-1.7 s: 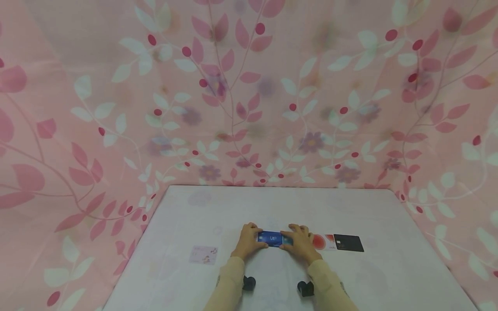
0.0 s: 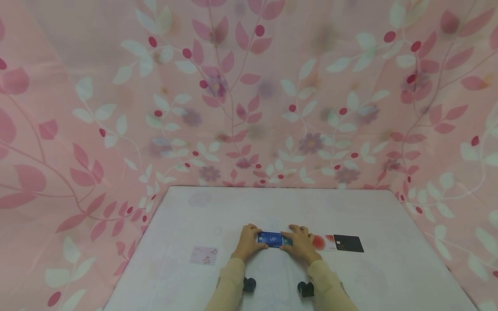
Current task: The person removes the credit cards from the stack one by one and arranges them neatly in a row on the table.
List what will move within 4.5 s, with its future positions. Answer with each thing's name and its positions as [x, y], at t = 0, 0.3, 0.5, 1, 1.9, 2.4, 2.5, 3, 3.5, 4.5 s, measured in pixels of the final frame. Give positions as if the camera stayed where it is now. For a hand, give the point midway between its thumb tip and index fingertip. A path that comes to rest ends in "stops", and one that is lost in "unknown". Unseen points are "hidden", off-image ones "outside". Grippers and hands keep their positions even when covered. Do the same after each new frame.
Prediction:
left hand: [264, 241] [263, 241] [263, 241] [263, 241] [255, 240] [247, 241] [245, 242] [236, 244] [224, 246] [207, 253]
right hand: [279, 242] [279, 242] [279, 242] [279, 242] [276, 237] [266, 244] [264, 245] [256, 248] [241, 249] [224, 252]

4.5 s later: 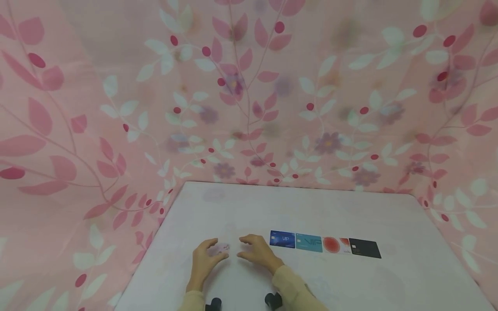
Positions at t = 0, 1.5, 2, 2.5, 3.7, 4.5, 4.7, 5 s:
left hand: [220, 249] [209, 259] [210, 258] [210, 256] [211, 251] [211, 255] [213, 253] [214, 249]
right hand: [236, 249] [217, 260] [217, 259] [220, 257] [219, 255] [222, 255] [226, 253] [227, 250]

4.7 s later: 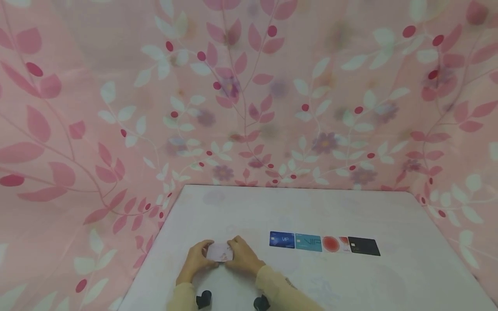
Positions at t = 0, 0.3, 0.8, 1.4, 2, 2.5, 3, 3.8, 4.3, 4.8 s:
pale lilac patterned card: [219, 251] [221, 248] [225, 242] [232, 235] [238, 231] [242, 229] [247, 230] [252, 233] stops
left hand: [213, 255] [214, 251] [216, 246] [223, 239] [229, 233] [234, 230] [239, 231] [245, 235] stops
right hand: [225, 255] [227, 252] [230, 247] [238, 239] [243, 235] [248, 233] [253, 234] [259, 238] stops

